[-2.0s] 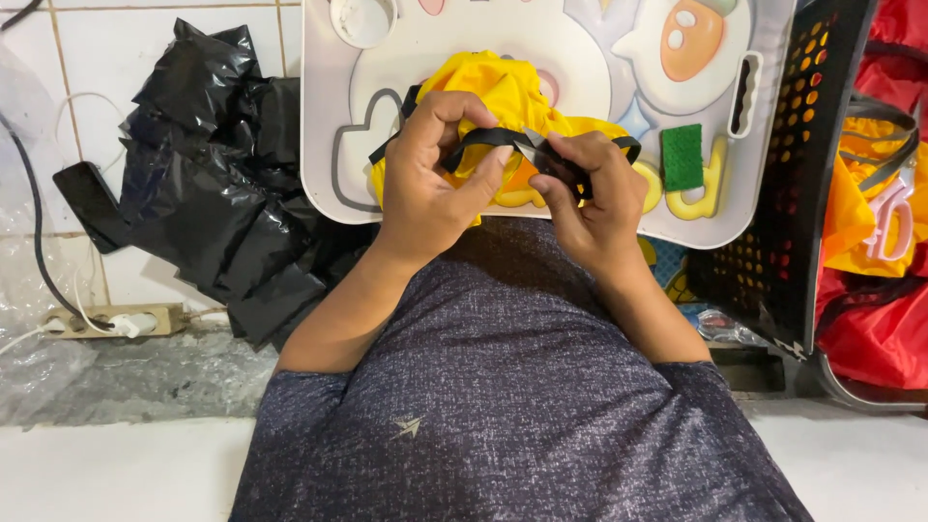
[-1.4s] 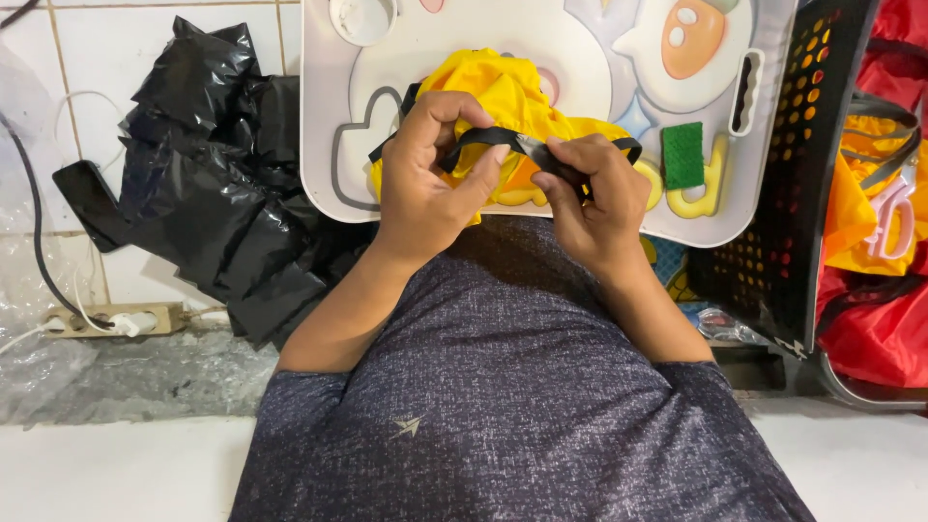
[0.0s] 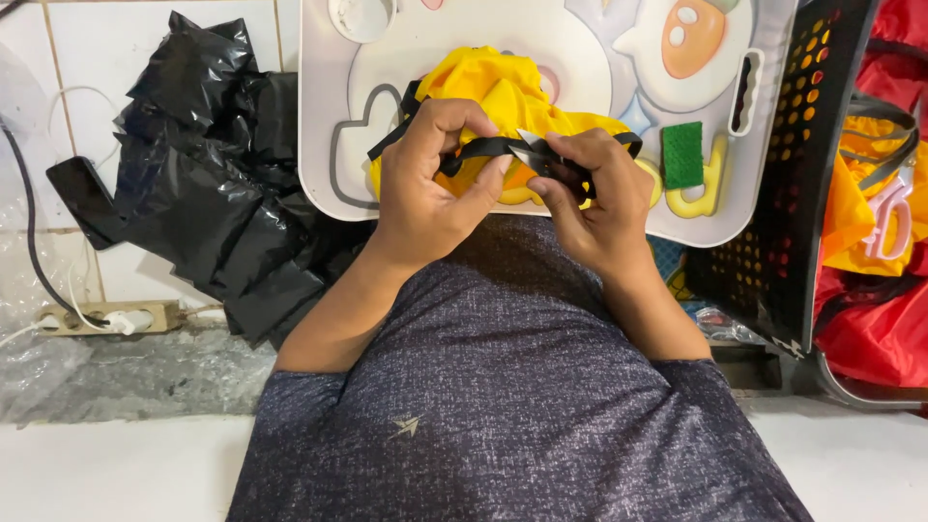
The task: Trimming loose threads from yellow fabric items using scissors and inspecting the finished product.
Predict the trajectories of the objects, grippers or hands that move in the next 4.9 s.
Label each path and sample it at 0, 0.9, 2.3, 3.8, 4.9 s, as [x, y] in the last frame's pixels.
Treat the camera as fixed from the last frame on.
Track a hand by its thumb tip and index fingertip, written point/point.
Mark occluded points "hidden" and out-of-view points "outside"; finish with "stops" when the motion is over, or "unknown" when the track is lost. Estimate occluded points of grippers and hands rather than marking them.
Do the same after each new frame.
yellow fabric cover with black trim: [500, 119] [501, 120] [501, 122] [497, 123] [516, 131]
small black thread snips: [552, 161] [559, 172] [554, 168] [542, 162] [637, 94]
left hand: [502, 159]/[485, 137] [500, 160]/[481, 136] [493, 164]/[479, 135] [491, 163]/[475, 126] [486, 116]/[484, 97]
right hand: [534, 178]/[556, 144] [543, 180]/[563, 148] [543, 173]/[554, 146] [528, 170]/[546, 149] [640, 98]/[652, 80]

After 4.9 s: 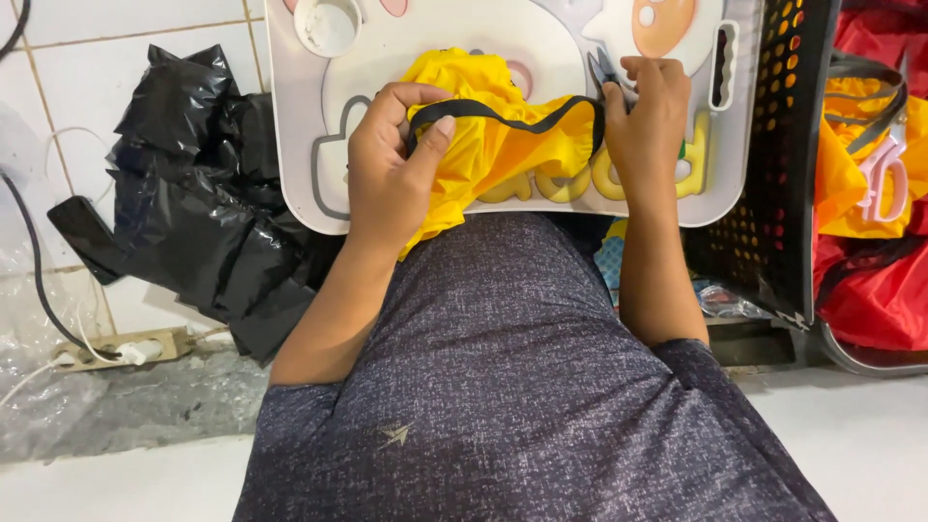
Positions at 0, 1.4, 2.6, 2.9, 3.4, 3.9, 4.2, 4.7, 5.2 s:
yellow fabric cover with black trim: [481, 133] [486, 136] [482, 159] [466, 162] [457, 168] [454, 163] [463, 171] [471, 166] [443, 165]
pink-handled scissors: [887, 160] [861, 145] [861, 162] [589, 151] [581, 154] [620, 133] [617, 121] [589, 138] [596, 163]
left hand: [449, 122]/[446, 102] [503, 113]/[499, 108] [504, 107]/[516, 92] [490, 109]/[502, 93] [488, 110]/[501, 94] [482, 107]/[493, 97] [490, 109]/[493, 109] [484, 117]/[495, 106] [462, 107]/[474, 98]
right hand: [613, 84]/[622, 65] [860, 176]/[870, 199] [757, 228]/[777, 188] [571, 234]/[605, 185] [585, 216]/[610, 190] [582, 201]/[599, 176] [586, 188]/[598, 165] [564, 211]/[584, 193] [587, 229]/[619, 198]

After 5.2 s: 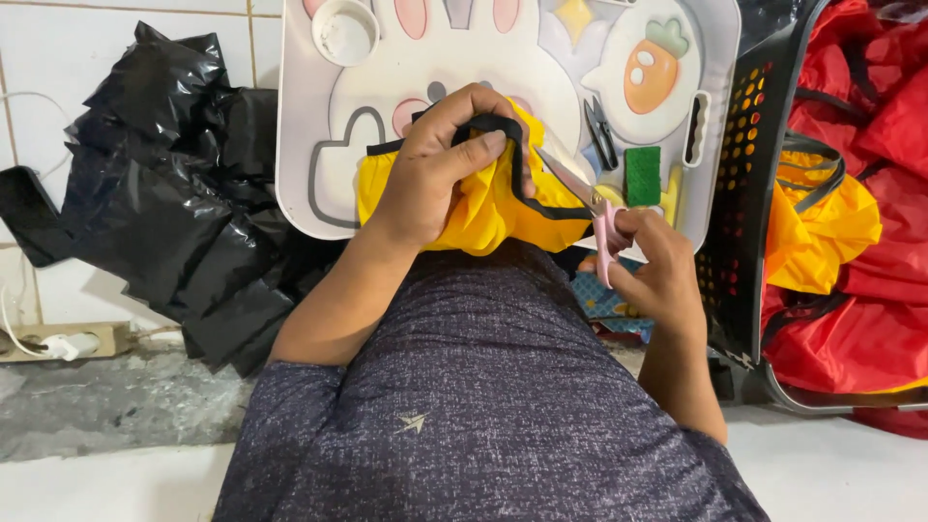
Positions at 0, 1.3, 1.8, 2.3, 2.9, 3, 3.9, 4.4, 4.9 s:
yellow fabric cover with black trim: [476, 188] [478, 191] [476, 194] [501, 191] [525, 183] [527, 179] [511, 165] [484, 172] [467, 184]
pink-handled scissors: [597, 203] [597, 196] [567, 191] [644, 147] [662, 158] [659, 159] [684, 155] stops
left hand: [503, 138]/[513, 131] [499, 146]/[515, 133] [499, 153]/[524, 140] [521, 153]/[522, 144] [528, 162]/[524, 163] [523, 157]/[533, 159] [545, 184]/[550, 186] [424, 169]/[445, 181] [442, 165]/[445, 150]
right hand: [582, 262]/[613, 237] [571, 259]/[601, 228] [557, 248]/[589, 230] [602, 202]/[613, 176] [654, 207]/[665, 194] [649, 211]/[661, 195] [554, 206]/[574, 181] [589, 180]/[583, 184] [600, 135]/[597, 140]

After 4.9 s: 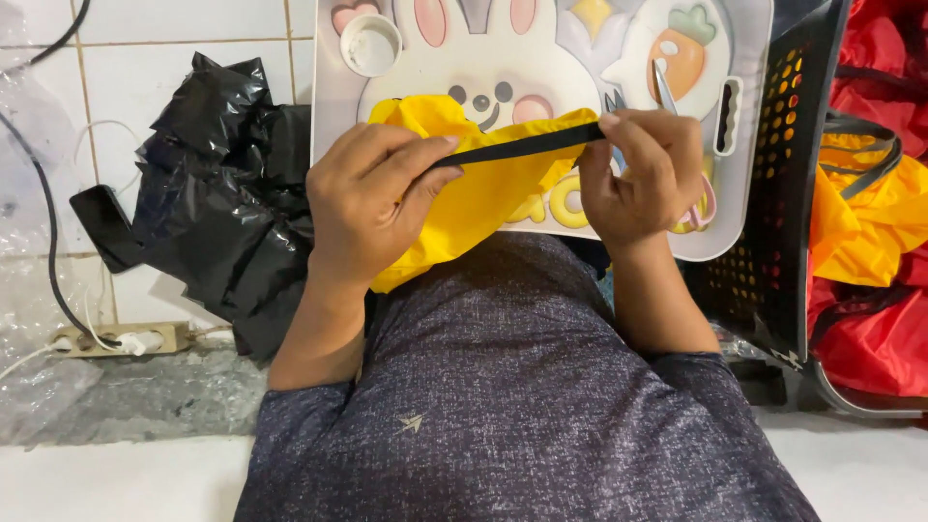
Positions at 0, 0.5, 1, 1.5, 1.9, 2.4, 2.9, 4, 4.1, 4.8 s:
yellow fabric cover with black trim: [476, 177] [463, 182] [465, 172] [448, 160] [451, 168] [462, 148] [411, 107] [440, 105] [440, 110] [428, 106]
left hand: [449, 159]/[452, 144] [373, 142]/[398, 143] [446, 124]/[454, 114] [341, 142]/[361, 158] [407, 190]/[366, 152] [386, 172]/[402, 90] [271, 90]/[298, 41] [431, 161]/[403, 118] [416, 165]/[374, 109] [425, 160]/[388, 130]
right hand: [608, 123]/[603, 128] [626, 104]/[626, 110] [570, 125]/[590, 101] [630, 147]/[624, 151] [631, 139]/[645, 140] [482, 278]/[512, 270] [539, 185]/[537, 186] [580, 167]/[584, 175] [586, 169]/[590, 178] [547, 172]/[568, 165]

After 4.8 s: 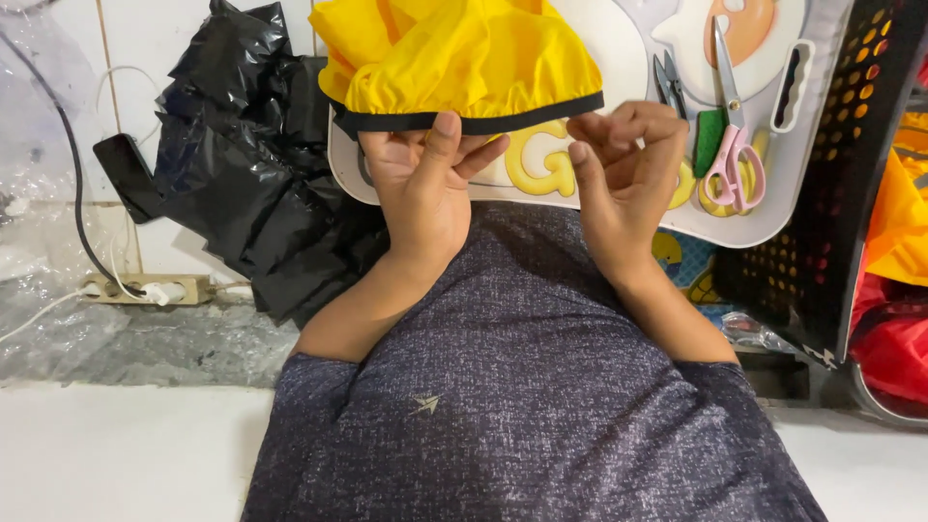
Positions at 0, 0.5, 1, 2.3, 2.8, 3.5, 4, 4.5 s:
yellow fabric cover with black trim: [457, 61] [491, 68] [497, 70] [512, 76] [512, 87] [530, 58] [518, 56] [510, 45]
left hand: [450, 123]/[412, 87] [474, 135]/[483, 117] [431, 121]/[463, 138] [487, 126]/[491, 142] [493, 137]/[487, 159] [448, 83]/[412, 54] [443, 83]/[376, 17] [284, 2]/[291, 2]
right hand: [584, 142]/[608, 136] [620, 123]/[576, 162] [682, 103]/[639, 103] [649, 122]/[603, 117] [622, 126]/[599, 103] [668, 111]/[633, 94] [699, 103]/[663, 78] [746, 99]/[714, 64]

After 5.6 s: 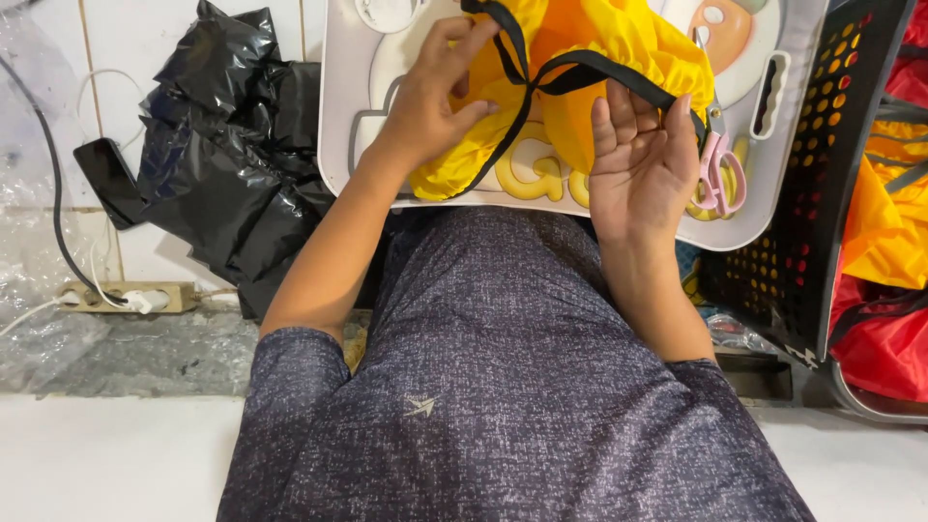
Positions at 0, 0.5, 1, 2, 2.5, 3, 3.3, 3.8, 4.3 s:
yellow fabric cover with black trim: [566, 70] [550, 59] [523, 53] [539, 85] [544, 66] [557, 63] [503, 151] [495, 148] [504, 104]
left hand: [493, 101]/[495, 28] [411, 0]/[397, 19] [330, 16]/outside [391, 120]/[377, 150] [469, 114]/[466, 76] [444, 153]/[465, 125] [388, 126]/[423, 110] [345, 130]/[390, 118] [384, 157]/[404, 120]
right hand: [686, 102]/[661, 72] [676, 102]/[651, 70] [581, 123]/[575, 103] [651, 132]/[640, 86] [640, 109]/[632, 87] [621, 69]/[626, 21] [634, 50]/[615, 9] [607, 78]/[615, 19] [582, 82]/[598, 53]

